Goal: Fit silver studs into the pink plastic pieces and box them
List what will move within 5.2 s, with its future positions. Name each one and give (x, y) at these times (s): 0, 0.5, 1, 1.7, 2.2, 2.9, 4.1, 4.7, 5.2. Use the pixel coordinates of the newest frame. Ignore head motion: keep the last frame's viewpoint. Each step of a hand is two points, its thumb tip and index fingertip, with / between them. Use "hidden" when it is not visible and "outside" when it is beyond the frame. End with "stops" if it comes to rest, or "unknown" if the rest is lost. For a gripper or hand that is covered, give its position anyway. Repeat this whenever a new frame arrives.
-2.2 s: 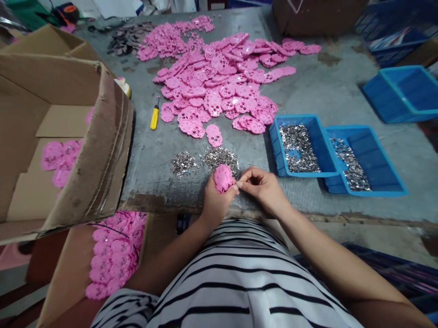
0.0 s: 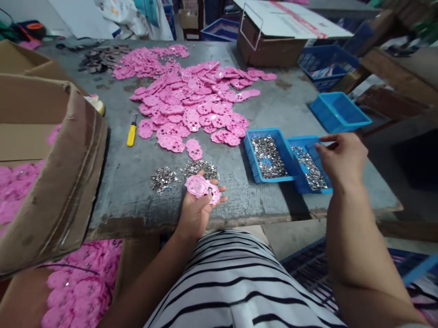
pink plastic piece: (203, 190) (209, 191) (210, 191) (207, 204) (210, 211) (222, 212) (208, 202) (210, 202) (214, 200)
left hand: (214, 194)/(202, 171) (220, 196)/(210, 176) (220, 196)/(209, 177) (220, 211)/(208, 187) (224, 220)/(209, 190) (237, 221)/(221, 191) (228, 203)/(214, 188) (209, 191)/(211, 186) (214, 189)/(219, 185)
right hand: (309, 147)/(310, 144) (299, 170)/(295, 171) (303, 170)/(295, 172) (312, 170)/(304, 170) (319, 166)/(314, 166) (328, 166)/(323, 166) (226, 202)/(229, 207) (219, 201)/(223, 206) (216, 199)/(221, 205)

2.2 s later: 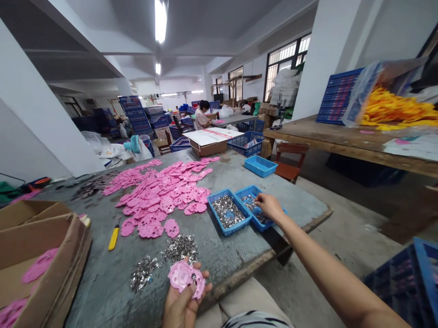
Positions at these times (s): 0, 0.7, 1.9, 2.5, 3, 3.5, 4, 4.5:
pink plastic piece: (187, 278) (196, 272) (182, 268) (181, 263) (184, 260) (187, 258) (182, 261) (157, 274)
left hand: (198, 279)/(185, 258) (207, 273)/(194, 253) (197, 259)/(187, 252) (177, 251)/(182, 250) (180, 248)/(188, 246) (191, 255)/(190, 246) (190, 264)/(185, 251) (166, 271)/(160, 265)
right hand: (256, 202)/(254, 204) (255, 201)/(252, 202) (199, 261)/(202, 265) (187, 258)/(192, 262) (185, 258)/(191, 263) (189, 255)/(194, 261) (185, 255)/(187, 260) (195, 245)/(193, 247)

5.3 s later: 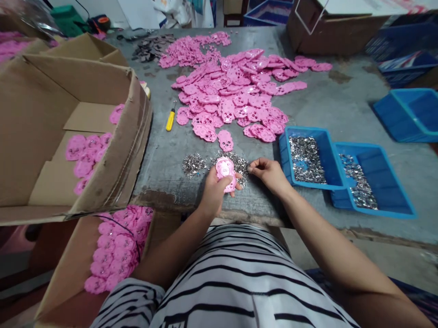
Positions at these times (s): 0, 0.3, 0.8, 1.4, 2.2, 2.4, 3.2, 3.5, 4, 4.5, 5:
pink plastic piece: (226, 173) (226, 167) (234, 156) (228, 160) (231, 164) (230, 165) (235, 166) (235, 166) (236, 165) (232, 167) (214, 173)
left hand: (235, 176)/(230, 166) (235, 172)/(229, 162) (242, 165)/(236, 157) (246, 164)/(234, 158) (251, 167)/(236, 163) (248, 164)/(236, 163) (246, 176)/(236, 153) (247, 177)/(236, 155) (245, 175)/(237, 154) (242, 175)/(229, 153) (226, 185)/(212, 161)
right hand: (244, 168)/(251, 170) (243, 167)/(249, 169) (242, 170)/(244, 172) (241, 164)/(238, 164) (244, 169)/(247, 173) (244, 167)/(248, 173) (243, 166)/(248, 174) (242, 166)/(248, 174) (240, 169)/(248, 173) (242, 171)/(245, 176) (221, 183)/(227, 183)

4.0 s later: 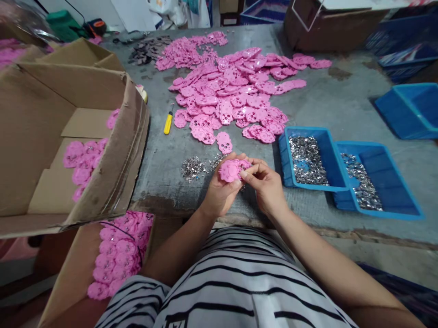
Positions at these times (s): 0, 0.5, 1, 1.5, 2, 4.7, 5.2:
pink plastic piece: (234, 169) (230, 170) (213, 177) (210, 181) (209, 190) hidden hidden
left hand: (244, 180)/(235, 157) (241, 178)/(227, 156) (224, 189)/(210, 164) (217, 191)/(206, 170) (216, 204)/(206, 177) (93, 239)/(93, 235) unknown
right hand: (238, 172)/(247, 176) (241, 175)/(244, 179) (220, 188)/(226, 187) (218, 195)/(223, 195) (217, 193)/(223, 194) (250, 183)/(253, 182) (240, 173)/(245, 174)

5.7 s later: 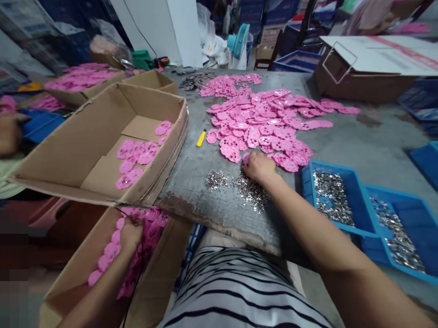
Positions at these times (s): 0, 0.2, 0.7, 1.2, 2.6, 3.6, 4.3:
pink plastic piece: (246, 159) (254, 153) (231, 202) (215, 201) (237, 198) (242, 198) (242, 199)
left hand: (141, 217)/(141, 216) (167, 239)/(166, 235) (239, 204)/(236, 202) (222, 203)/(219, 196) (252, 203)/(243, 199) (252, 210)/(242, 187) (252, 211)/(245, 188)
right hand: (243, 165)/(250, 158) (252, 161)/(255, 157) (251, 208)/(253, 214) (245, 202)/(245, 210) (248, 203)/(251, 208) stops

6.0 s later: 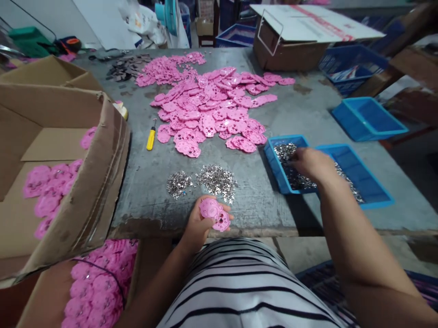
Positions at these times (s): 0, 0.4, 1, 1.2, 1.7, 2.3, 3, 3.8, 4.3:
pink plastic piece: (215, 214) (217, 212) (214, 213) (212, 212) (218, 210) (209, 205) (211, 202) (213, 201) (217, 200)
left hand: (219, 220)/(214, 200) (220, 213)/(219, 196) (218, 215)/(217, 200) (225, 214)/(220, 195) (237, 210)/(225, 200) (226, 206)/(216, 196) (195, 184)/(213, 185) (199, 185)/(215, 185) (204, 184)/(219, 184)
right hand: (287, 163)/(290, 163) (294, 165)/(288, 165) (293, 157)/(296, 162) (276, 166)/(281, 169) (229, 203)/(221, 199) (221, 204)/(221, 205) (216, 202)/(223, 209) (217, 202)/(223, 208) (218, 202)/(227, 204)

